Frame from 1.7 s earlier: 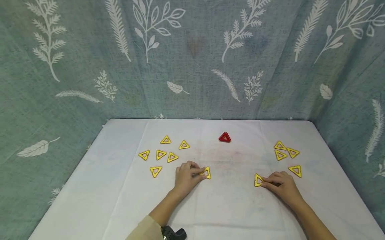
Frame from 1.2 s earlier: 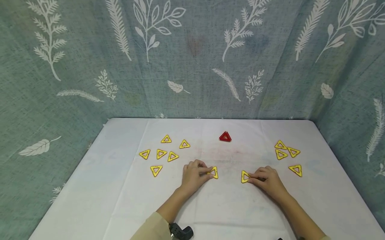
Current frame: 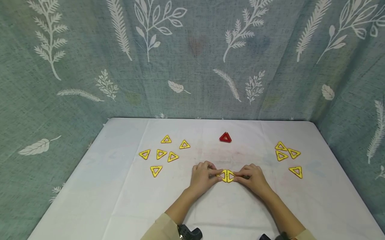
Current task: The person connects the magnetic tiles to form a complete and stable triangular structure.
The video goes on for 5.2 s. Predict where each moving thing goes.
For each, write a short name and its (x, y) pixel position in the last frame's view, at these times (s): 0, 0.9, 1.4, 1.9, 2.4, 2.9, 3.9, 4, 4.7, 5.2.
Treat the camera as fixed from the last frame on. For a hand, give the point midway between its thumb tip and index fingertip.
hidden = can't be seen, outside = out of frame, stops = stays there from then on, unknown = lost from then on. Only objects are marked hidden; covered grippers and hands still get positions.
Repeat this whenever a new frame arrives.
yellow triangular magnetic tile: (156, 171) (156, 171) (156, 171) (156, 171) (156, 171) (156, 171) (160, 173) (162, 174) (176, 179) (183, 177)
left hand: (215, 173) (203, 183) (189, 187) (174, 186) (154, 186) (143, 175) (152, 173) (153, 174) (166, 178) (174, 177)

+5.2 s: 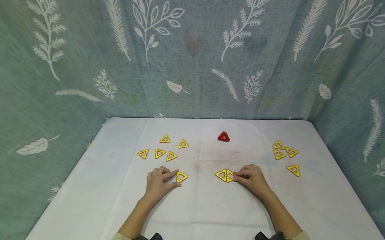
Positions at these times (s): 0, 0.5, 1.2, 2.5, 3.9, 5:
yellow triangular magnetic tile: (181, 177) (193, 173) (205, 171) (218, 169) stops
left hand: (172, 177) (184, 173) (196, 170) (209, 168) (189, 175) (164, 166)

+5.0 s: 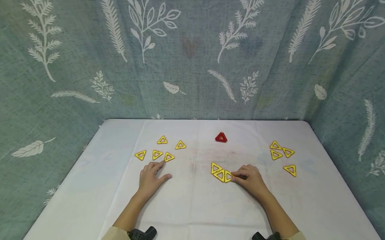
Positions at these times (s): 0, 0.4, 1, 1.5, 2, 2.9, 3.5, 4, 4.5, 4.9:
yellow triangular magnetic tile: (215, 168) (215, 168) (215, 168) (215, 168) (215, 168) (215, 168) (215, 168) (214, 172) (214, 176) (212, 177)
yellow triangular magnetic tile: (169, 157) (169, 157) (174, 163) (182, 168) (190, 172) (211, 182) (215, 181) (216, 186) (216, 192) (217, 192)
left hand: (161, 168) (162, 158) (168, 161) (177, 166) (184, 171) (205, 179) (209, 179) (205, 174) stops

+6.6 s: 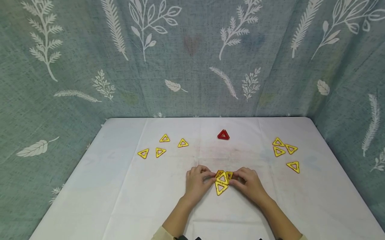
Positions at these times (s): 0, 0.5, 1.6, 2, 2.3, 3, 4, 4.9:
yellow triangular magnetic tile: (221, 188) (223, 189) (221, 191) (217, 187) (214, 182) (217, 178) (221, 179) (222, 179)
left hand: (209, 176) (211, 177) (212, 178) (214, 183) (213, 182) (208, 178) (211, 180) (213, 181)

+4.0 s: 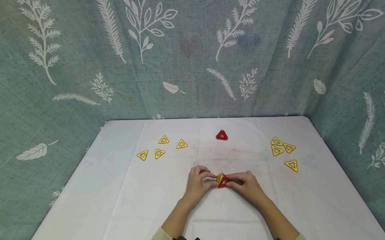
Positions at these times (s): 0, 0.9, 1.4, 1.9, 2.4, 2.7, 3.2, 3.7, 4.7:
yellow triangular magnetic tile: (222, 181) (223, 180) (223, 175) (223, 166) (222, 156) (221, 150) (221, 145) stops
yellow triangular magnetic tile: (223, 182) (223, 180) (223, 175) (223, 166) (223, 156) (222, 150) (222, 145) stops
yellow triangular magnetic tile: (223, 178) (223, 177) (223, 173) (223, 164) (222, 155) (221, 149) (221, 144) stops
yellow triangular magnetic tile: (220, 179) (221, 179) (221, 174) (222, 166) (221, 156) (221, 150) (220, 145) stops
left hand: (210, 180) (212, 182) (211, 175) (211, 166) (211, 157) (211, 151) (210, 147) (208, 148) (186, 153)
right hand: (219, 180) (219, 180) (218, 175) (218, 166) (217, 156) (217, 151) (217, 146) (220, 148) (253, 167)

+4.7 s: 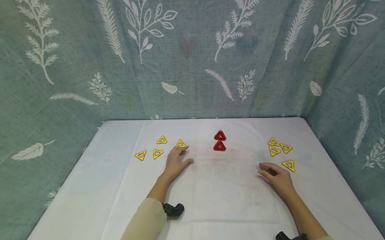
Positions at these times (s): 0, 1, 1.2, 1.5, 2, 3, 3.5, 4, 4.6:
yellow triangular magnetic tile: (180, 144) (181, 145) (182, 146) (185, 149) (190, 155) (208, 168) (217, 173) (222, 177) (223, 178)
yellow triangular magnetic tile: (289, 165) (290, 165) (288, 164) (284, 165) (278, 166) (257, 172) (244, 175) (235, 177) (230, 178)
left hand: (184, 153) (176, 143) (177, 144) (179, 147) (185, 153) (202, 167) (210, 172) (216, 175) (218, 176)
right hand: (251, 167) (283, 164) (281, 163) (278, 164) (272, 166) (250, 171) (236, 174) (226, 176) (224, 178)

